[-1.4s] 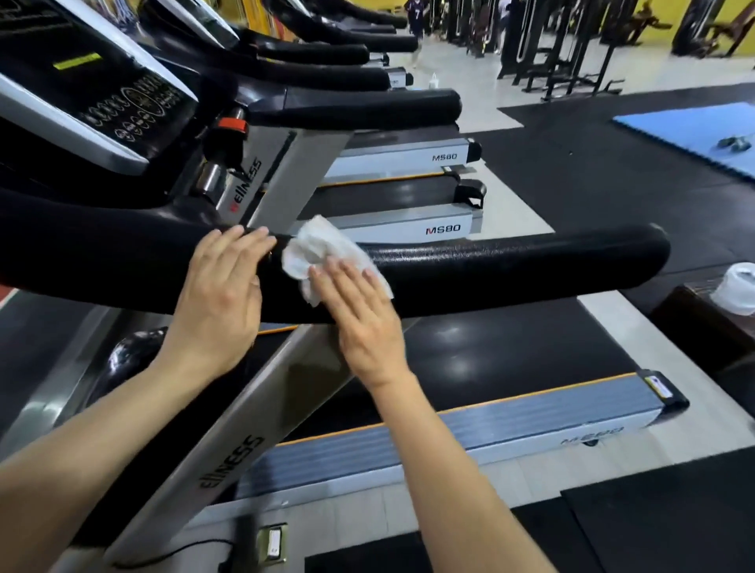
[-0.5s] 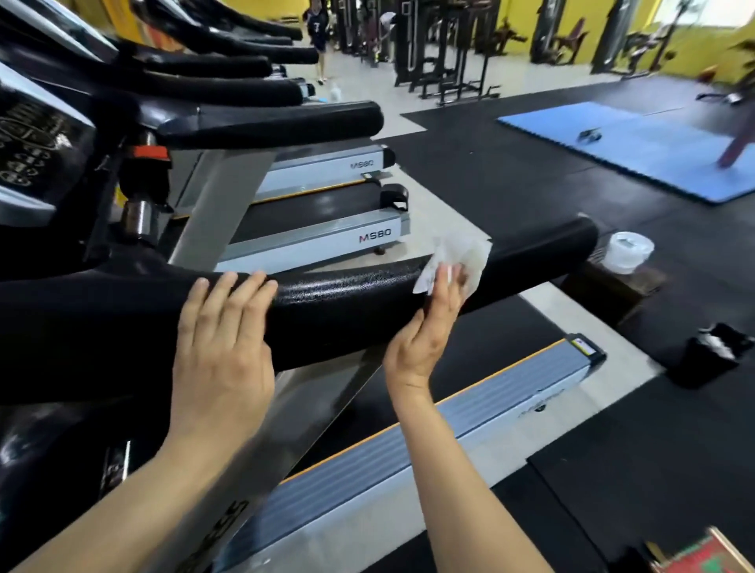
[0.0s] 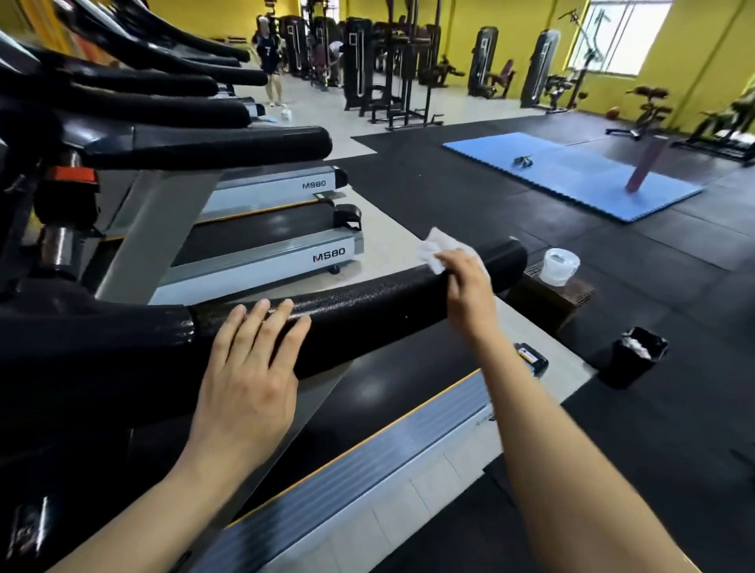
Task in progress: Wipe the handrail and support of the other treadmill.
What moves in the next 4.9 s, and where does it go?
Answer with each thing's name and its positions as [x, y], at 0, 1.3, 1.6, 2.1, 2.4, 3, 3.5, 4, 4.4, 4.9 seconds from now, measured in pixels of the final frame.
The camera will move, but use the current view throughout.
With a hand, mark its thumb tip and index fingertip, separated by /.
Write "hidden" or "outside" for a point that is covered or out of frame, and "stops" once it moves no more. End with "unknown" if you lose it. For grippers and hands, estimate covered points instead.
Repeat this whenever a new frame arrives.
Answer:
white cleaning wipe: [446, 249] [397, 298] [421, 346] [420, 273] [484, 241] [453, 257] [496, 319] [514, 251] [507, 235] [510, 271]
left hand: [277, 361]/[295, 318] [358, 323]/[362, 290] [359, 323]/[362, 291] [378, 319]/[371, 291] [424, 314]/[423, 285] [431, 295]/[434, 260] [426, 305]/[432, 275] [451, 308]/[452, 266] [448, 310]/[451, 266] [441, 312]/[453, 268]
right hand: [453, 282]/[437, 262] [412, 328]/[402, 308] [434, 350]/[421, 348] [430, 301]/[417, 277] [492, 258]/[483, 245] [458, 281]/[454, 261] [506, 338]/[502, 321] [510, 278]/[525, 248] [514, 272]/[513, 237] [486, 300]/[501, 274]

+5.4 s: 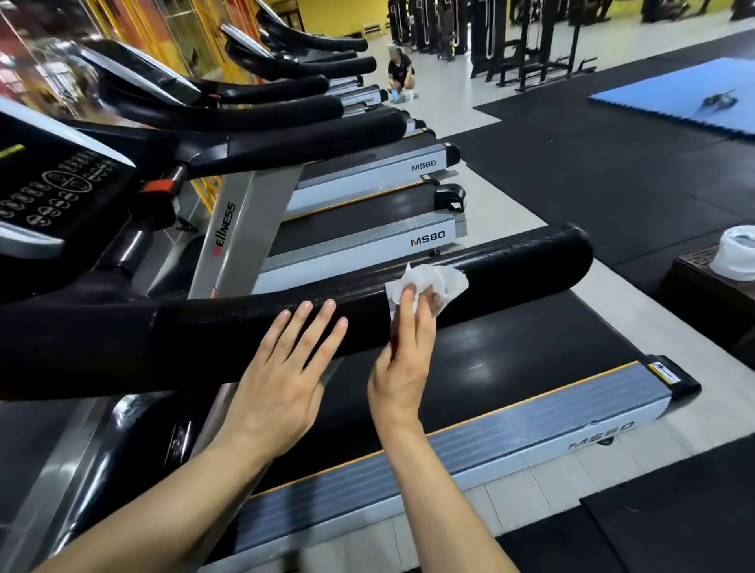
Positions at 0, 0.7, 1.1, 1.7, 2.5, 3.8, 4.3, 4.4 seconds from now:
white cleaning wipe: [426, 287] [271, 338] [272, 397] [215, 416] [247, 390] [311, 381] [231, 405] [272, 398]
left hand: [310, 370]/[335, 317] [140, 442]/[159, 386] [167, 499]/[189, 445] [192, 479]/[200, 438] [226, 452]/[222, 415] [225, 446]/[207, 421] [224, 450]/[209, 414] [223, 452]/[205, 416]
right hand: [403, 337]/[416, 292] [267, 378]/[253, 344] [281, 434]/[268, 408] [228, 437]/[215, 414] [234, 416]/[242, 396] [294, 392]/[323, 370] [235, 427]/[237, 398] [258, 417]/[279, 379]

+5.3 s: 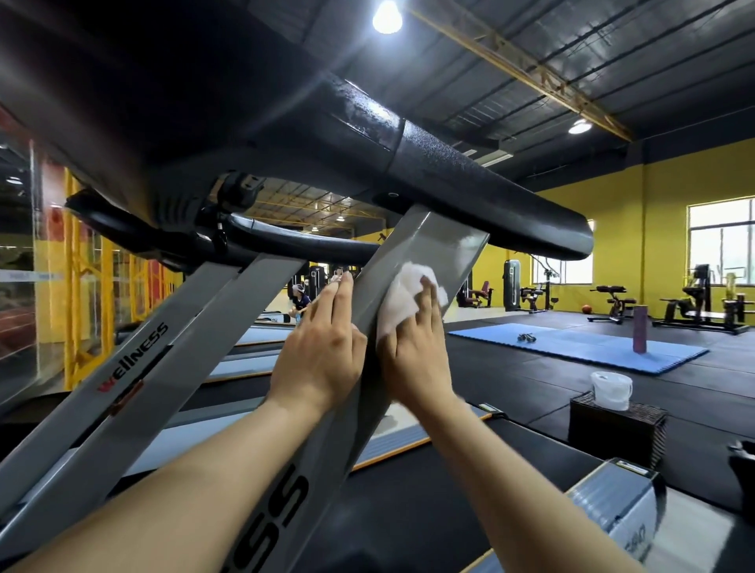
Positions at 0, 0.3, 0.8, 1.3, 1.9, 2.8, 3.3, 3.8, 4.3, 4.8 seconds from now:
white cleaning wipe: [408, 293] [370, 270] [389, 332] [429, 322] [356, 367] [363, 389] [382, 404] [352, 351] [267, 400] [304, 425]
left hand: [351, 325]/[345, 279] [302, 425]/[288, 362] [301, 421]/[283, 364] [303, 423]/[284, 364] [304, 427]/[285, 364] [230, 547]/[209, 474] [233, 546]/[208, 475] [234, 548]/[209, 477] outside outside
right hand: [392, 323]/[405, 307] [359, 305]/[369, 272] [372, 356]/[386, 323] [419, 322]/[429, 319] [336, 403]/[354, 362] [339, 430]/[367, 388] [359, 419]/[381, 397] [336, 383]/[346, 353] [247, 453]/[256, 400] [292, 461]/[309, 416]

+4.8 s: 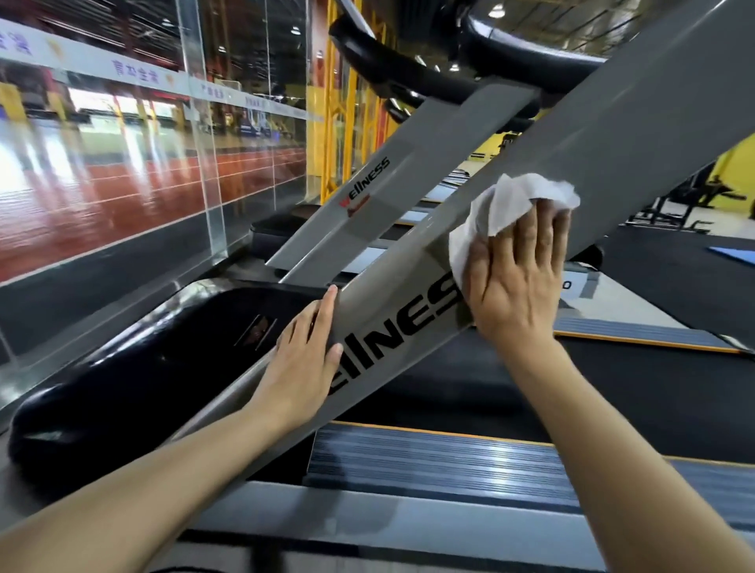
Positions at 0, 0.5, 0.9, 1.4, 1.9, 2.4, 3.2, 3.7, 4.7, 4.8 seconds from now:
white cleaning wipe: [511, 210] [516, 258] [429, 309] [401, 356] [330, 306] [313, 311] [367, 367] [311, 414] [322, 303] [303, 310]
left hand: [338, 339]/[327, 285] [337, 346]/[333, 286] [332, 344]/[332, 290] [335, 345]/[334, 292] [262, 402]/[259, 345] [254, 407]/[255, 360] stops
right hand: [490, 238]/[518, 204] [476, 272]/[526, 261] [399, 305]/[448, 298] [376, 348]/[397, 350] [314, 340]/[327, 309] [299, 334]/[313, 293] [344, 357]/[383, 373] [298, 402]/[317, 405] [317, 315]/[323, 306] [296, 335]/[309, 311]

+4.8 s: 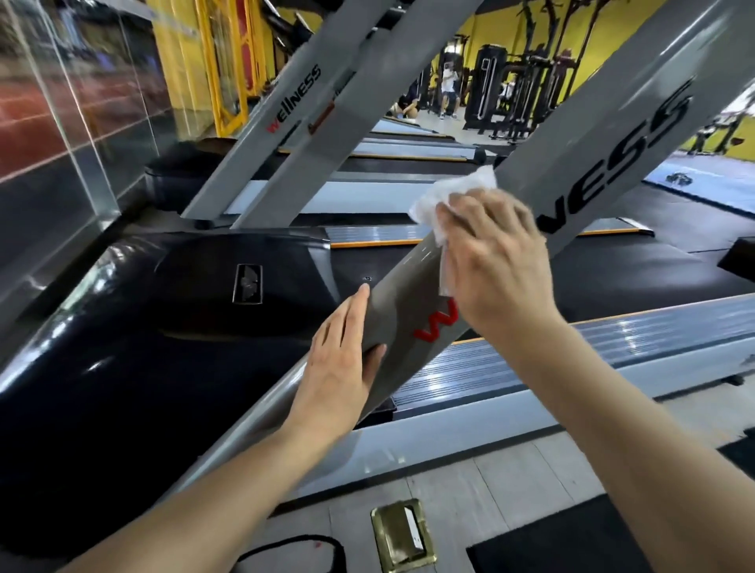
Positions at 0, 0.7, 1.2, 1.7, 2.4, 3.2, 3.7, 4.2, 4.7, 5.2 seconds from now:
white cleaning wipe: [451, 206] [356, 309] [361, 306] [353, 354] [399, 391] [297, 438] [313, 444] [307, 474] [228, 530] [261, 417]
left hand: [379, 342]/[361, 287] [334, 379]/[313, 322] [299, 400]/[294, 342] [289, 420]/[302, 353] [296, 408]/[301, 351] [219, 442]/[261, 401] [208, 472]/[258, 400] [213, 453]/[255, 401] [215, 450]/[259, 396] [158, 439]/[203, 408]
right hand: [453, 238]/[451, 209] [390, 338]/[370, 306] [383, 339]/[362, 304] [360, 385]/[349, 362] [379, 391]/[395, 375] [268, 435]/[299, 410] [292, 438]/[326, 422] [284, 463]/[302, 451] [215, 503]/[223, 499] [218, 443]/[231, 420]

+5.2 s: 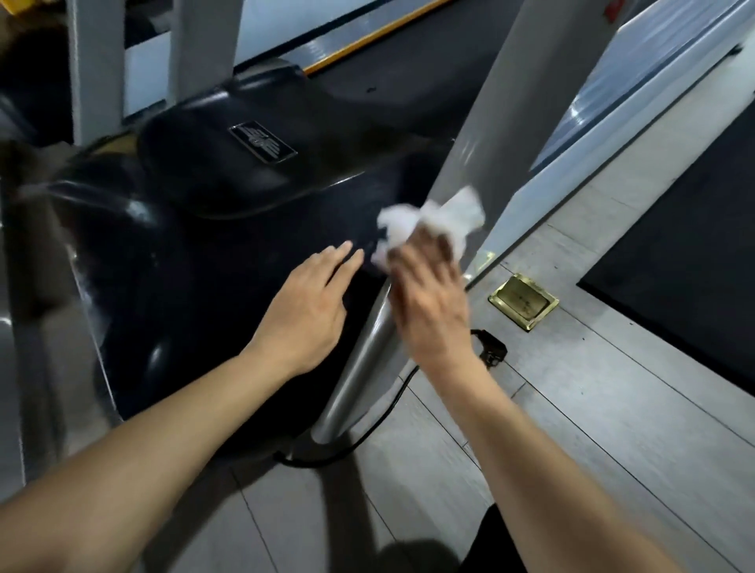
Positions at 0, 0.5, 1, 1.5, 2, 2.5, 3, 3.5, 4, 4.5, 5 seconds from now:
white cleaning wipe: [428, 227] [434, 187] [451, 183] [400, 265] [334, 420] [355, 437] [386, 393] [409, 346] [413, 332] [445, 285] [470, 255]
left hand: [332, 301]/[353, 256] [324, 312]/[334, 276] [324, 310]/[334, 273] [326, 312]/[335, 275] [326, 312]/[336, 277] [348, 380]/[385, 350] [355, 382]/[389, 350] [353, 373]/[385, 334] [350, 366]/[381, 325] [349, 366]/[378, 324] [368, 342]/[392, 294]
right hand: [397, 273]/[395, 247] [416, 243]/[407, 223] [427, 231]/[409, 216] [393, 299]/[383, 277] [336, 447]/[324, 428] [355, 445]/[361, 428] [371, 396]/[386, 382] [383, 366]/[400, 349] [385, 353]/[412, 336] [419, 302]/[448, 283] [443, 271]/[476, 250]

